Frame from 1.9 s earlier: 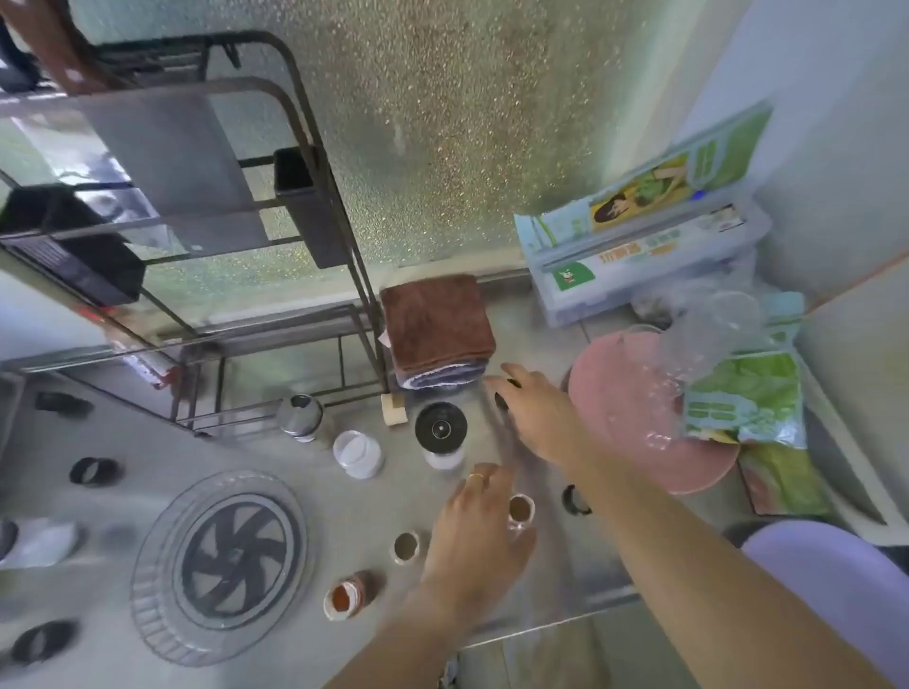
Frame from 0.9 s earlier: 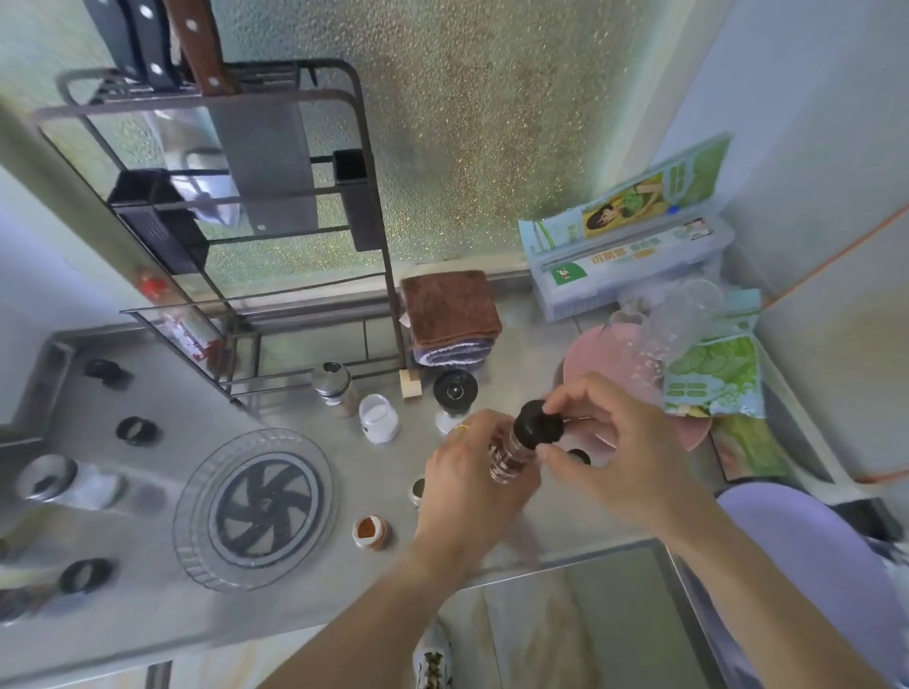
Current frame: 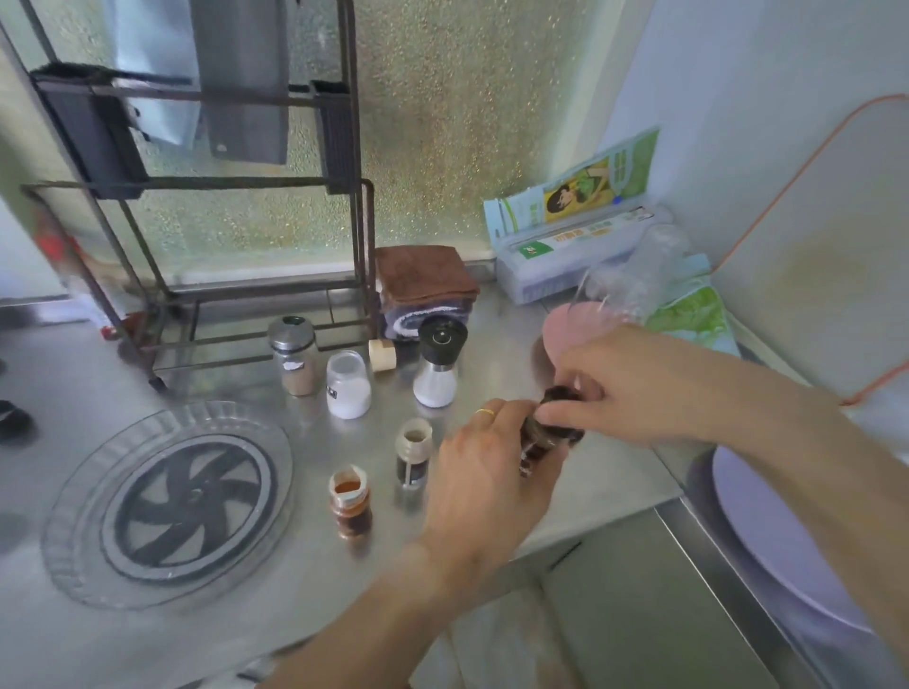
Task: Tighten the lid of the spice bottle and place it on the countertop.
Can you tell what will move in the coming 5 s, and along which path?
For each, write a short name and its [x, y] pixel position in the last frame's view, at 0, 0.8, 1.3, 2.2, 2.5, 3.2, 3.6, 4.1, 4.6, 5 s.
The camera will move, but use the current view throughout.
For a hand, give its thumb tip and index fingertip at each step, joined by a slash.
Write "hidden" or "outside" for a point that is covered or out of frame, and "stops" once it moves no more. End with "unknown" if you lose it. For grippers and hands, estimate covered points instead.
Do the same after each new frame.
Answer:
spice bottle with dark brown label: [537, 445] [515, 473] [513, 456] [504, 442] stops
black screw cap: [560, 411] [539, 472] [536, 447] [518, 419] [518, 419] [518, 419] [518, 419] hidden hidden hidden
pale spice bottle with black label: [413, 455] [413, 455] [413, 455] [413, 455] [417, 464] [390, 370] [225, 459] [106, 547] [122, 555] [115, 553]
black screw cap: hidden hidden hidden [572, 436] [578, 377] [390, 391] [109, 513] outside [14, 612] [34, 598]
left hand: [565, 439]/[543, 416] [546, 511]/[528, 490] [533, 486]/[522, 468] [493, 483]/[484, 436] [424, 452]/[414, 400] [402, 431]/[390, 420] [220, 521]/[202, 477] [84, 626]/[85, 568] [121, 607]/[111, 559] [130, 598]/[111, 553]
right hand: [539, 417]/[560, 404] [520, 506]/[516, 442] [516, 465]/[522, 435] [582, 450]/[571, 418] [559, 388]/[563, 340] [399, 399]/[406, 348] [217, 488]/[95, 448] outside/[92, 493] outside/[113, 502] [38, 603]/[124, 515]

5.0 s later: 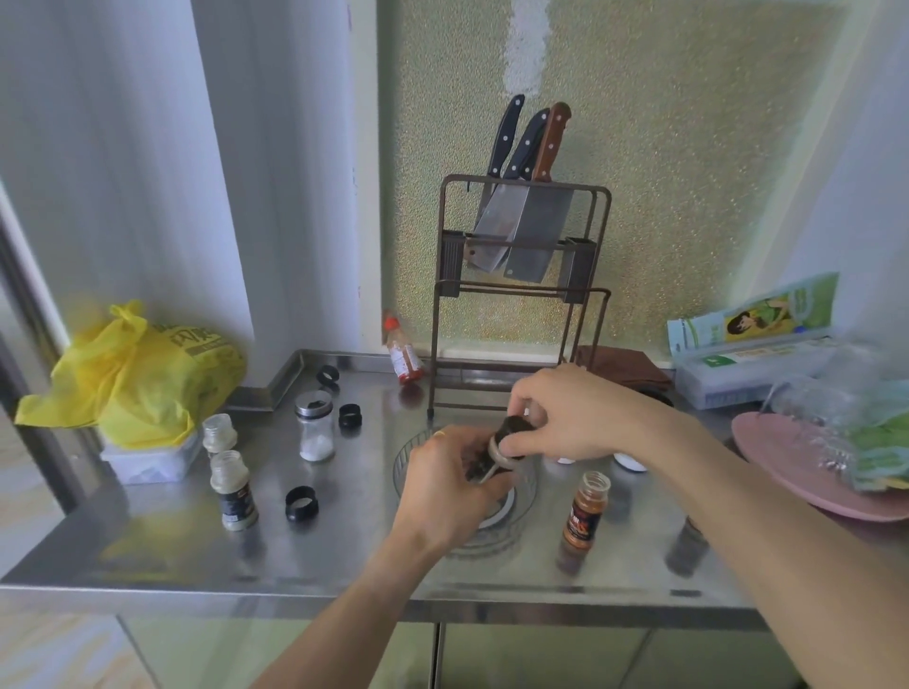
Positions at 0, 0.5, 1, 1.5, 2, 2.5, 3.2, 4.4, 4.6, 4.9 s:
pale spice bottle with black label: [493, 457] [509, 429] [618, 482] stops
black screw cap: [514, 433] [530, 400] [623, 446] stops
orange spice bottle: [585, 513] [585, 513] [585, 513] [585, 513] [585, 513] [585, 513] [573, 480] [360, 484] stops
black screw cap: [301, 503] [301, 503] [301, 503] [301, 503] [297, 507] [558, 411] [590, 455] [373, 459] stops
left hand: [517, 472]/[508, 446] [527, 450]/[502, 410] [518, 509]/[515, 472] [361, 506]/[348, 494] [302, 548]/[298, 547] [586, 517]/[545, 464] [601, 481]/[584, 474] [385, 485]/[367, 470] stops
right hand: [496, 448]/[516, 428] [519, 418]/[521, 392] [615, 461]/[628, 456] [437, 452]/[435, 428] [309, 511]/[291, 496] [548, 437]/[542, 403] [611, 474]/[570, 444] [348, 478]/[361, 441] [352, 478]/[356, 441] [354, 475]/[357, 450]

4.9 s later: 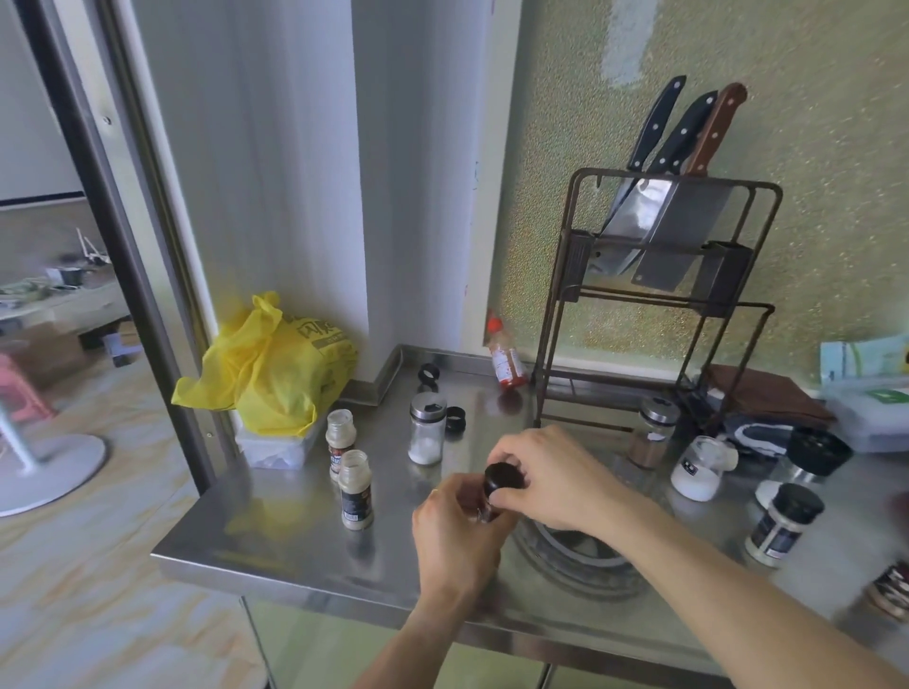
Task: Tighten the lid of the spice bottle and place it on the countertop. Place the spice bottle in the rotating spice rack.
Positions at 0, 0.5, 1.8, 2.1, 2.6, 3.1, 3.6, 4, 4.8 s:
pale spice bottle with dark label: [355, 492] [355, 492] [421, 462] [460, 452] [489, 470] [491, 472] [490, 473] [435, 460] [415, 494]
black screw cap: [454, 419] [454, 419] [465, 394] [481, 381] [520, 426] [521, 430] [522, 432] [449, 420] [415, 457]
left hand: [515, 509]/[496, 493] [512, 520]/[471, 469] [446, 475]/[426, 462] [486, 469]/[467, 443] [521, 479]/[505, 438] [521, 483]/[507, 444] [521, 487]/[506, 453] [461, 460]/[435, 445] [347, 445]/[311, 415]
right hand: [488, 495]/[488, 466] [463, 493]/[468, 446] [458, 412]/[456, 383] [489, 411]/[481, 363] [521, 461]/[489, 403] [517, 463]/[497, 406] [504, 469]/[488, 410] [430, 446]/[432, 404] [466, 382]/[445, 359]

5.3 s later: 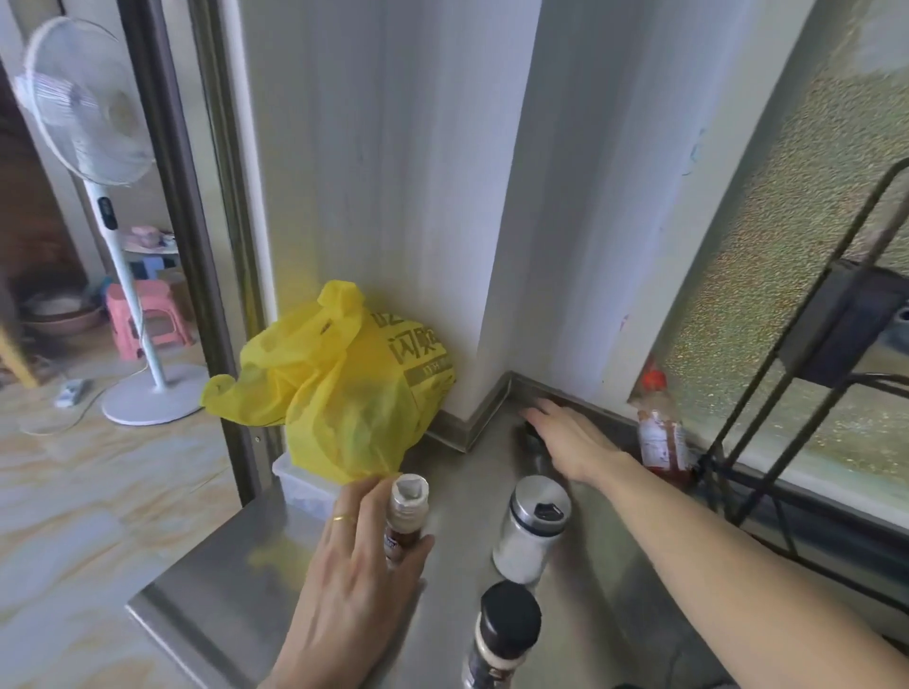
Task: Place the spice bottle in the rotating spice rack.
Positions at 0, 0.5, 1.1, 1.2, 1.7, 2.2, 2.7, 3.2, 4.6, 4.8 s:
pale spice bottle with red-brown label: [405, 520] [386, 538] [873, 653] outside outside outside outside outside outside outside
black screw cap: [534, 428] [607, 419] outside hidden hidden hidden outside outside outside outside
left hand: [427, 553]/[404, 487] [417, 565]/[391, 509] outside outside unknown
right hand: [562, 447]/[527, 413] [603, 444]/[596, 397] outside unknown

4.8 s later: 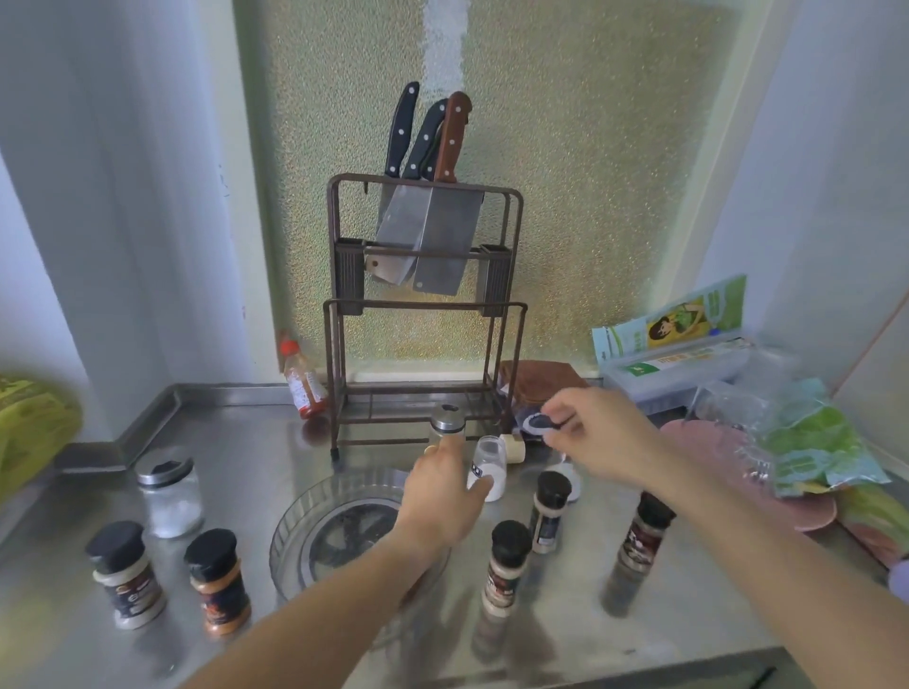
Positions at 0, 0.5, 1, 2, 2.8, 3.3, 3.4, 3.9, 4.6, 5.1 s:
small glass salt jar: [489, 470] [492, 463] [490, 436] [464, 461] [461, 471] [486, 485] [487, 495] [483, 512] stops
beige shaker lid: [514, 449] [508, 446] [508, 394] [486, 422] [479, 427] [490, 439] [487, 447] [490, 464] stops
steel-lidded shaker of brown spice: [446, 430] [446, 430] [446, 430] [446, 430] [446, 430] [446, 430] [446, 430] [446, 430] [449, 436] [362, 416]
salt grinder with black top: [567, 469] [567, 469] [567, 469] [567, 469] [567, 469] [567, 469] [567, 469] [567, 469] [565, 445] [448, 396]
left hand: [484, 474]/[465, 461] [504, 469]/[478, 449] [513, 447]/[488, 418] [496, 482]/[469, 438] [494, 485]/[470, 452] [505, 484]/[490, 458] [503, 492]/[483, 465] [455, 486]/[463, 474] [456, 442]/[455, 400] [369, 424]/[368, 375]
right hand: [545, 434]/[542, 416] [519, 434]/[514, 431] [523, 412]/[491, 383] [488, 450]/[467, 411] [466, 451]/[466, 414] [479, 454]/[495, 433] [480, 467]/[494, 439] [486, 453]/[491, 408] [558, 453]/[567, 410] [440, 402]/[453, 342]

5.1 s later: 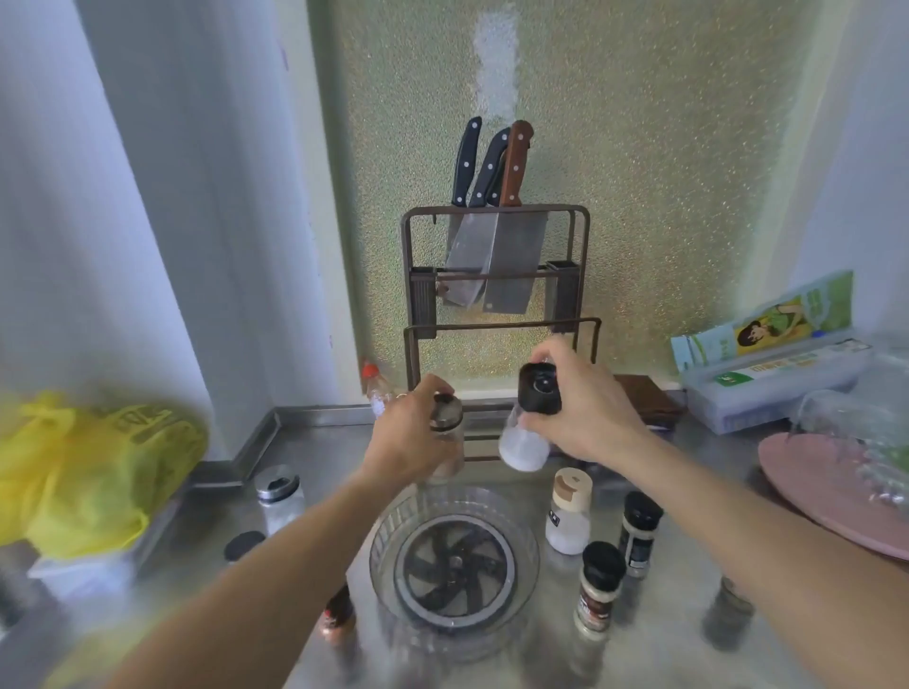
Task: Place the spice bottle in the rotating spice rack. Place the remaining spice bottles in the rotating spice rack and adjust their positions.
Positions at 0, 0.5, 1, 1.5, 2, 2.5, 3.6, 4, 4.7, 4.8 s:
steel-lidded shaker of brown spice: [443, 436] [437, 488] [437, 489] [437, 489] [437, 489] [437, 489] [437, 489] [437, 489] hidden hidden
salt grinder with black top: [531, 418] [477, 483] [470, 486] [466, 453] [475, 483] [478, 497] [474, 496] [485, 491] stops
red-capped sauce bottle: [378, 392] [378, 392] [378, 392] [385, 400] [351, 381] [383, 484] [405, 514] stops
steel-lidded shaker of white powder: [281, 497] [281, 497] [281, 497] [281, 497] [281, 497] [281, 497] [281, 497] [280, 511] [457, 506] [481, 526]
left hand: [452, 444]/[449, 397] [444, 492]/[440, 448] [383, 383]/[382, 395] [391, 385]/[380, 396] [372, 380]/[345, 380] [403, 485]/[389, 458] [363, 492]/[352, 441] [297, 519]/[293, 467] [478, 521]/[442, 447] [501, 543]/[459, 472]
right hand: [521, 422]/[531, 363] [469, 480]/[473, 430] [454, 478]/[469, 423] [459, 458]/[458, 427] [490, 478]/[479, 461] [496, 478]/[482, 457] [501, 490]/[481, 440] [540, 488]/[520, 433] [646, 498]/[637, 440] [684, 500]/[676, 442]

